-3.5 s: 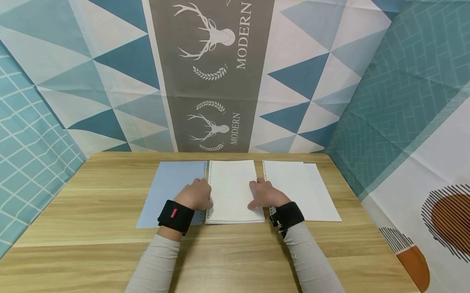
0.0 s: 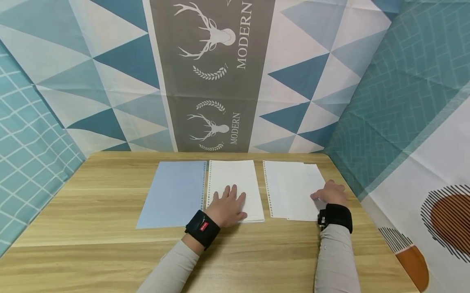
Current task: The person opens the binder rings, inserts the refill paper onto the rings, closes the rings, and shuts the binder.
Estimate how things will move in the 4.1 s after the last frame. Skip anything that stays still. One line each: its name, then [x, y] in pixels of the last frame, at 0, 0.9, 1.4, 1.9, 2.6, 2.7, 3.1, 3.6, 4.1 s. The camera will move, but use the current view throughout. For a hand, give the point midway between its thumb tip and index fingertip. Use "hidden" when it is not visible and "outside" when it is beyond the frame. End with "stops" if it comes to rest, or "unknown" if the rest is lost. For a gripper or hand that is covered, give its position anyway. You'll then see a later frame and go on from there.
white punched refill sheet: [314, 188] [315, 186] [309, 185] [308, 180] [306, 174] [305, 173] [302, 169] [299, 166] [296, 164]
white punched refill sheet: [289, 188] [293, 187] [290, 203] stops
left hand: [242, 205] [244, 205] [245, 203] [244, 200] [242, 190] [241, 189] [237, 184] [231, 178] unknown
right hand: [321, 193] [333, 192] [334, 185] [330, 184] [327, 176] [327, 175] [323, 170] [321, 167] [317, 164]

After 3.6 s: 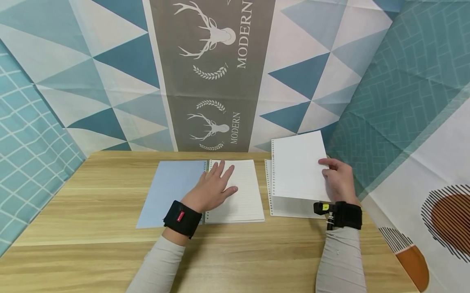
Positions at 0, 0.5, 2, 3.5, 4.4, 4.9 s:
white punched refill sheet: [299, 166] [296, 164] [283, 161] [264, 162] [255, 164] [249, 166]
right hand: [321, 167] [318, 164] [302, 160] [283, 159] [274, 160] [267, 161]

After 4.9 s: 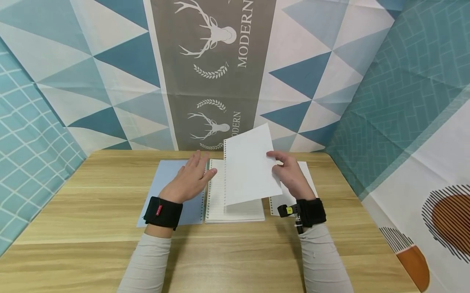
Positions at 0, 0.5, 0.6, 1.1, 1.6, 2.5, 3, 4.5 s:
white punched refill sheet: [250, 165] [242, 169] [240, 169] [235, 171] [231, 173] [230, 175] [232, 175] [233, 177]
right hand: [268, 161] [258, 163] [256, 163] [249, 165] [242, 167] [240, 169] [243, 169] [245, 172]

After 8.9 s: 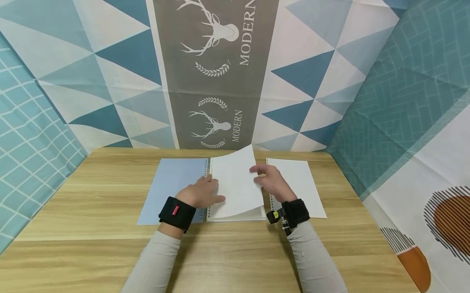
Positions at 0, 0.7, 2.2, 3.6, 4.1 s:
left hand: [215, 193] [218, 189] [216, 170] [214, 188] [216, 190]
right hand: [248, 175] [250, 176] [249, 181] [245, 184] [245, 185]

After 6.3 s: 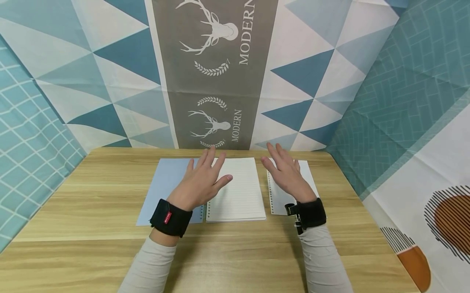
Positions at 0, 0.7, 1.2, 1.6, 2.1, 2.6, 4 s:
white punched refill sheet: [285, 194] [285, 194] [285, 194] [285, 194] [285, 194] [291, 187] [294, 187]
left hand: [223, 164] [227, 167] [236, 173] [244, 182] [250, 191] [256, 204] [260, 221]
right hand: [262, 151] [274, 150] [292, 150] [301, 158] [306, 181] [306, 189] [309, 190]

